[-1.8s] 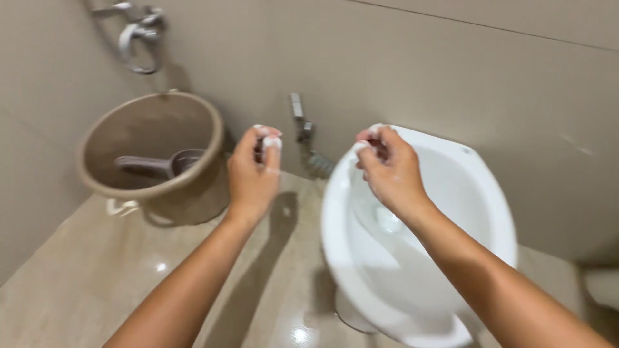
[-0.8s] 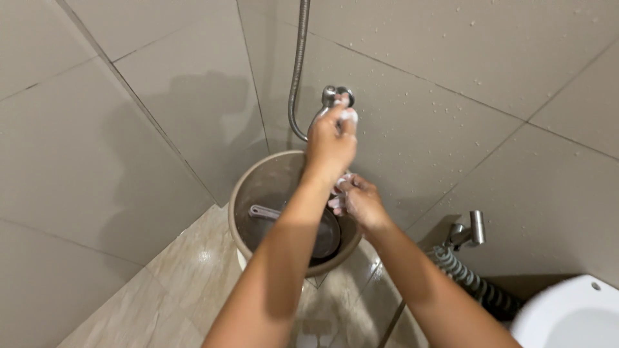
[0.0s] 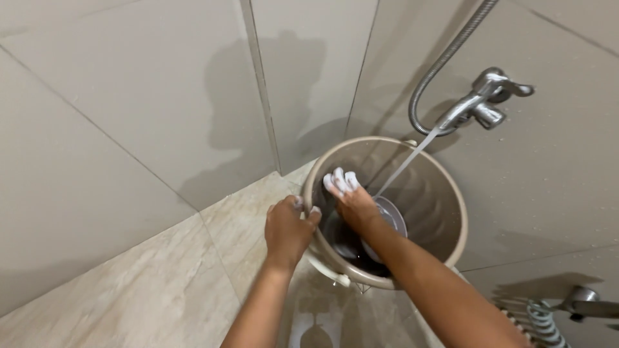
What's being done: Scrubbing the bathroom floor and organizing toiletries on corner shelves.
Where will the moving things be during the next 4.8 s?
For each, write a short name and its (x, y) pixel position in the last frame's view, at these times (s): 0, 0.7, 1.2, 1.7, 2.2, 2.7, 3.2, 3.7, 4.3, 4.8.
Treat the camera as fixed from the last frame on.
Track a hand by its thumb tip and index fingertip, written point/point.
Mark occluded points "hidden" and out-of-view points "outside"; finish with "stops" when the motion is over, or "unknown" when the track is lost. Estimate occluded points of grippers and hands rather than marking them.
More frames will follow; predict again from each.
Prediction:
pink plastic water dipper: (387, 222) (376, 200) (359, 215) (396, 185) outside hidden hidden hidden hidden hidden
brown plastic bucket: (385, 212) (382, 212) (389, 220) (354, 206) stops
left hand: (318, 211)/(304, 206) (319, 221)/(312, 210) (325, 224)/(318, 209) (327, 200)/(318, 200) (463, 283)/(462, 256) unknown
right hand: (338, 205)/(337, 193) (393, 224)/(395, 218) (381, 225)/(391, 235) (429, 219)/(435, 237) outside unknown

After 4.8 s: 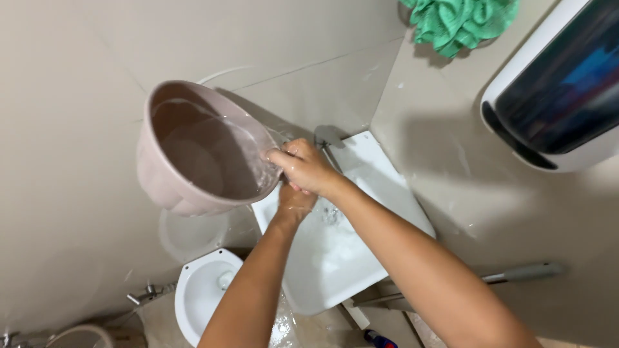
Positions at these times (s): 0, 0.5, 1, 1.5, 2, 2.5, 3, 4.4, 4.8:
pink plastic water dipper: (207, 148) (217, 157) (302, 213) (362, 133) (286, 80) (247, 170) (269, 182) (253, 187) (242, 186)
left hand: (316, 184)/(314, 181) (323, 210)/(324, 200) (371, 230)/(372, 222) (395, 204)/(399, 196) (331, 170)/(345, 167) (258, 232)/(261, 226) (257, 208)/(261, 203) (256, 217)/(240, 209) (252, 214)/(254, 207)
right hand: (266, 155)/(287, 174) (275, 169)/(285, 194) (355, 217)/(347, 219) (408, 170)/(396, 178) (318, 130)/(310, 160) (278, 189)/(275, 208) (302, 208)/(300, 215) (313, 214)/(313, 210) (272, 232)/(267, 222)

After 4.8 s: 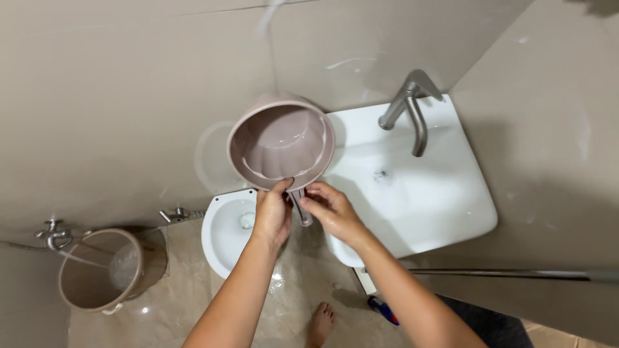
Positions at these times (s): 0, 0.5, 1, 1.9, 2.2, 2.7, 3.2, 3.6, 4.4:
pink plastic water dipper: (281, 144) (211, 166) (122, 232) (158, 219) (145, 237) (106, 242) (118, 248) (175, 226) (538, 120)
brown plastic bucket: (108, 270) (108, 270) (108, 270) (97, 262) (93, 266) (74, 281) (74, 281) (74, 281) hidden
left hand: (288, 179)/(289, 170) (182, 212)/(200, 208) (72, 278)/(104, 287) (119, 253)/(113, 252) (115, 259)/(107, 255) (85, 263)/(79, 251) (105, 266)/(100, 249) (131, 225)/(154, 209) (392, 128)/(417, 99)
right hand: (305, 202)/(301, 189) (235, 195)/(248, 209) (142, 240)/(164, 237) (166, 231)/(170, 230) (155, 231)/(166, 223) (138, 228)/(155, 231) (135, 247)/(145, 214) (180, 295)/(206, 265) (576, 124)/(604, 102)

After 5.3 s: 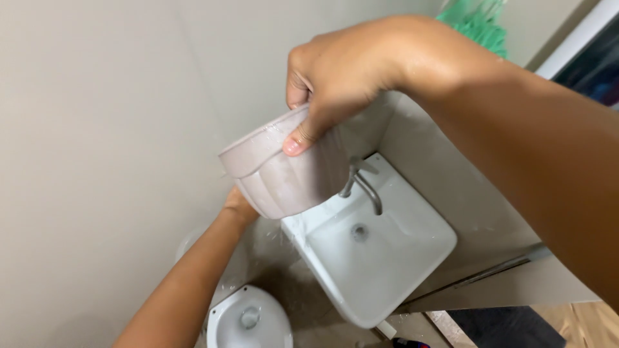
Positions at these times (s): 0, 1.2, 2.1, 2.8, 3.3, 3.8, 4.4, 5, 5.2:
pink plastic water dipper: (286, 164) (396, 212) (456, 262) (460, 293) (454, 265) (285, 298) outside outside outside
left hand: (280, 184)/(288, 161) (345, 203)/(345, 200) (381, 205)/(382, 203) (402, 200)/(402, 208) (399, 195)/(398, 199) (256, 222)/(268, 248) outside outside outside
right hand: (293, 156)/(307, 116) (404, 192)/(433, 196) (460, 242)/(480, 244) (476, 261)/(496, 272) (480, 236)/(488, 247) (312, 320)/(326, 289) outside outside/(125, 343) (105, 346)/(115, 327)

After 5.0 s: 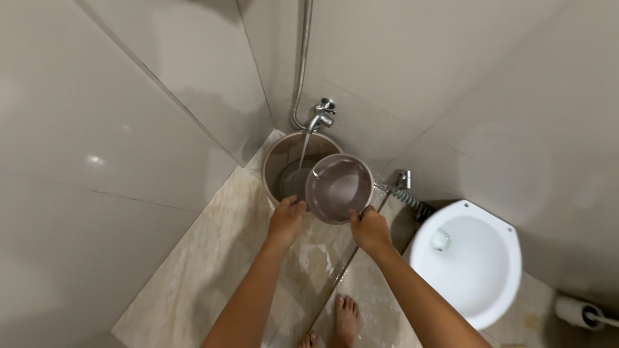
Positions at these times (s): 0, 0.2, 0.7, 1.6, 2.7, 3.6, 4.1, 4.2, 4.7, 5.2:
pink plastic water dipper: (339, 189) (325, 174) (305, 162) (324, 186) outside outside outside outside outside outside
brown plastic bucket: (298, 172) (298, 172) (316, 174) (302, 191) stops
left hand: (304, 202)/(298, 198) (291, 205)/(281, 196) (281, 200)/(260, 186) (284, 194)/(272, 179) (594, 339)/(587, 319) outside outside outside outside outside
right hand: (349, 210)/(361, 217) (337, 192)/(351, 187) (316, 175)/(316, 170) (350, 198)/(356, 205) outside outside outside outside outside outside

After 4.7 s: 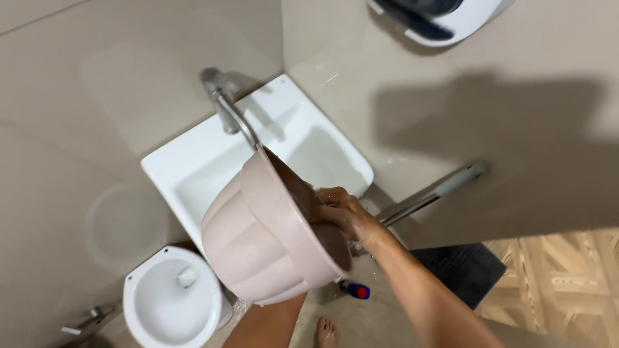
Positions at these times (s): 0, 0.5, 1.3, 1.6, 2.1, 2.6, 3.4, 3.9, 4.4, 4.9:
pink plastic water dipper: (273, 230) (300, 184) (250, 188) (298, 280) (338, 202) (280, 245) outside outside outside (82, 332)
brown plastic bucket: outside outside outside outside outside outside outside outside (77, 327) (104, 322)
left hand: (311, 215)/(327, 204) (334, 198)/(342, 190) (374, 230)/(385, 230) (326, 267)/(332, 266) (337, 233)/(337, 217) (282, 233)/(275, 216) outside outside outside outside
right hand: (313, 211)/(311, 201) (330, 199)/(323, 202) (325, 209)/(317, 225) (353, 284)/(347, 315) (427, 227)/(415, 265) (359, 239)/(369, 290) outside outside outside (104, 333)/(100, 326)

